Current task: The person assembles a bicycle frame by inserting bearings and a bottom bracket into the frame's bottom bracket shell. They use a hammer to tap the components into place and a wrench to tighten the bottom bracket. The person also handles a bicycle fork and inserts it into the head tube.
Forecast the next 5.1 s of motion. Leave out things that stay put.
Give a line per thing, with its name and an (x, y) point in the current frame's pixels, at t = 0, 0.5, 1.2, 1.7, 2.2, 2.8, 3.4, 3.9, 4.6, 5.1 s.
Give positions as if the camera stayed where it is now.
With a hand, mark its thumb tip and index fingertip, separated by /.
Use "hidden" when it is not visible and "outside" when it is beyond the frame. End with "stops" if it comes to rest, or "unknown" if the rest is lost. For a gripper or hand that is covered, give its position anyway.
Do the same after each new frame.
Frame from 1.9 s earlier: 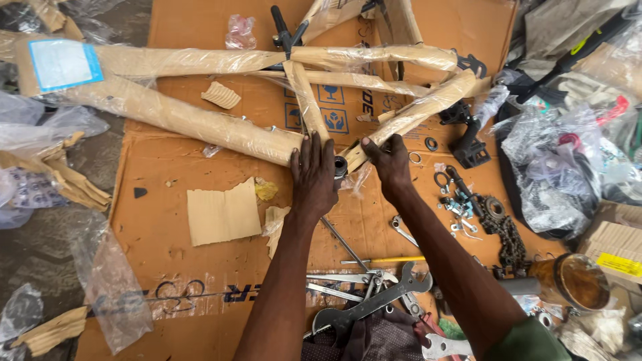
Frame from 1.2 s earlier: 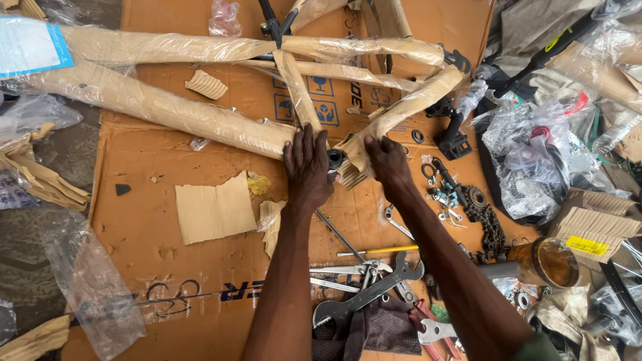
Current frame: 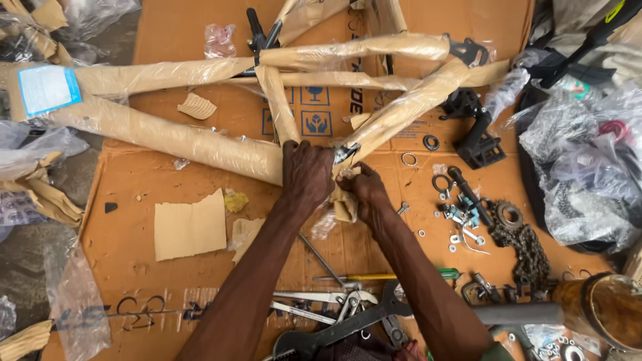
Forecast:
cardboard-wrapped bicycle frame: (278, 103) (267, 101) (273, 118) (275, 122) (275, 122) (279, 115) (279, 120) (281, 118) (281, 115) (286, 126)
short cardboard sleeve: (344, 204) (334, 209) (340, 210) (346, 211) (16, 213) (24, 239) stops
long cardboard sleeve: (386, 135) (402, 129) (299, 341) (363, 267) (105, 224) hidden hidden (12, 317) stops
thin clear tape strip: hidden hidden hidden hidden (382, 175) (382, 175) (382, 175) (384, 183) (298, 207) (136, 252)
left hand: (326, 173)/(327, 165) (338, 133)/(311, 170) (342, 163)/(311, 185) (390, 236)/(345, 158) (39, 198)/(41, 190) (355, 178)/(321, 150) (346, 185)/(332, 174) (334, 153)/(328, 168) (329, 146)/(328, 156) (298, 95)/(294, 100)
right hand: (348, 177)/(353, 162) (340, 173)/(331, 170) (375, 311)/(380, 307) (359, 203)/(348, 182) (352, 215)/(344, 211) (434, 138)/(453, 117) (369, 192)/(361, 190) (402, 174)/(402, 178) (325, 273)/(325, 276) (248, 306)/(235, 298)

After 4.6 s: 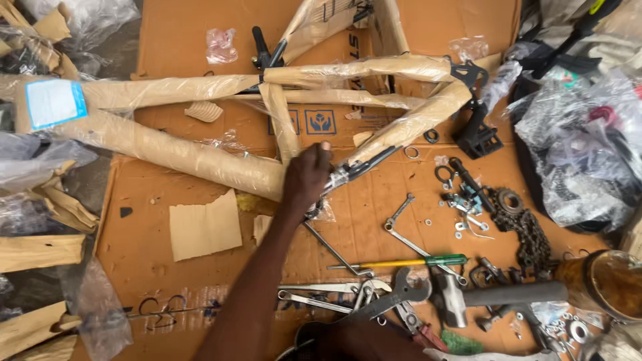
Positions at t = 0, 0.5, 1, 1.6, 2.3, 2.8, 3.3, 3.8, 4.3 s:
thin clear tape strip: (301, 206) (169, 248) stops
crumpled clear plastic strip: hidden (339, 172) (343, 168) (335, 177) (321, 159) (363, 146) (350, 181) outside outside
left hand: (328, 148)/(328, 158) (296, 100)/(292, 105) (310, 201)/(303, 180) (314, 200)/(311, 182) (319, 198)/(311, 180) (318, 200)/(312, 183) (318, 198)/(311, 178) (322, 197)/(316, 181) (283, 153)/(298, 200)
right hand: (331, 272)/(332, 276) (258, 308)/(245, 301) (343, 179)/(350, 177) (339, 200)/(337, 206) (351, 158)/(359, 154) (372, 204)/(377, 214) (373, 198)/(370, 199) outside (346, 214)/(342, 197)

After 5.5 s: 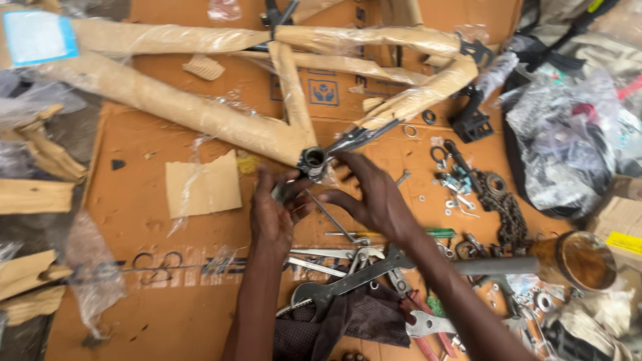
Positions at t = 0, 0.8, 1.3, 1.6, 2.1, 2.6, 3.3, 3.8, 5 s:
open brown grease tin: (574, 261) (571, 251) (369, 205) (379, 198) stops
black and silver bearing cup: (287, 190) (300, 179) (310, 176) (315, 175) (321, 172) (321, 175) (218, 133) (311, 150) (311, 156)
left hand: (266, 176)/(289, 183) (267, 167)/(315, 181) (285, 170)/(321, 164) (292, 170)/(328, 163) (299, 162)/(337, 168) (298, 166)/(334, 166) (189, 139)/(218, 110) (294, 158)/(303, 127) (300, 165)/(305, 139)
right hand: (330, 196)/(336, 157) (535, 249)/(597, 233) (349, 247)/(407, 174) (349, 236)/(384, 167) (343, 210)/(328, 174) (337, 224)/(327, 191) (254, 296)/(244, 226) (333, 208)/(333, 159) (347, 207)/(317, 164)

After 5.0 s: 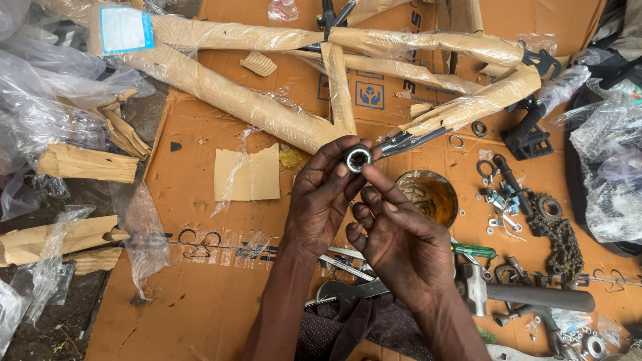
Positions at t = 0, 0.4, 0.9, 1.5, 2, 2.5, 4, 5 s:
black and silver bearing cup: (358, 158) (319, 140) (324, 137) (351, 162) (353, 166) (336, 152) (323, 173) (301, 163)
left hand: (346, 166)/(354, 141) (309, 149)/(314, 122) (304, 134)/(326, 124) (332, 139)/(355, 163) (343, 152)/(361, 158) (318, 144)/(339, 144) (330, 190)/(324, 174) (274, 148)/(305, 159)
right hand: (391, 212)/(364, 167) (364, 210)/(360, 210) (317, 247)/(310, 229) (387, 190)/(367, 163) (376, 204)/(373, 178) (324, 286)/(324, 215) (348, 256)/(344, 247) (335, 243)/(337, 225)

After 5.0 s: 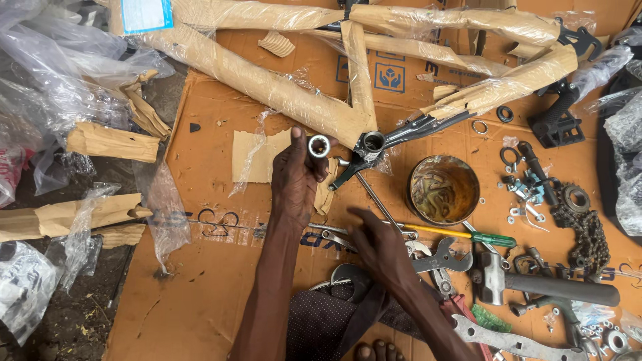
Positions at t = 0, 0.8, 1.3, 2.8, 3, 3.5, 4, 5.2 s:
open brown grease tin: (443, 190) (443, 190) (443, 190) (382, 211) (377, 221) (365, 201) (342, 195) (338, 191)
black and silver bearing cup: (318, 146) (316, 127) (339, 139) (353, 160) (361, 170) (337, 152) (309, 152) (301, 153)
left hand: (292, 131)/(323, 142) (291, 119)/(321, 128) (318, 117)/(339, 145) (339, 157)/(374, 168) (345, 161)/(374, 175) (322, 148)/(371, 157) (294, 151)/(334, 152) (288, 151)/(327, 152)
right hand: (350, 228)/(352, 210) (333, 203)/(326, 190) (389, 177)/(386, 174) (359, 249)/(421, 175) (418, 244)/(395, 185) (364, 259)/(410, 166) (371, 272)/(370, 198) (338, 262)/(345, 224)

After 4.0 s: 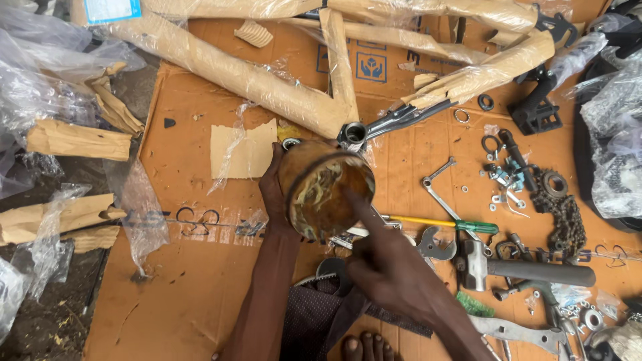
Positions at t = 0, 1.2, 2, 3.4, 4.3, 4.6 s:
open brown grease tin: (325, 189) (321, 184) (532, 193) outside stops
black and silver bearing cup: (291, 144) (283, 146) (347, 155) (375, 157) (366, 150) (361, 149)
left hand: (276, 144)/(317, 144) (270, 144)/(310, 145) (346, 158)/(351, 146) (359, 152)/(384, 150) (366, 170)/(355, 143) (360, 168)/(349, 142)
right hand: (356, 264)/(354, 190) (323, 256)/(330, 217) (502, 215)/(583, 187) (426, 194)/(390, 168) (414, 180)/(379, 156) (427, 174)/(379, 149)

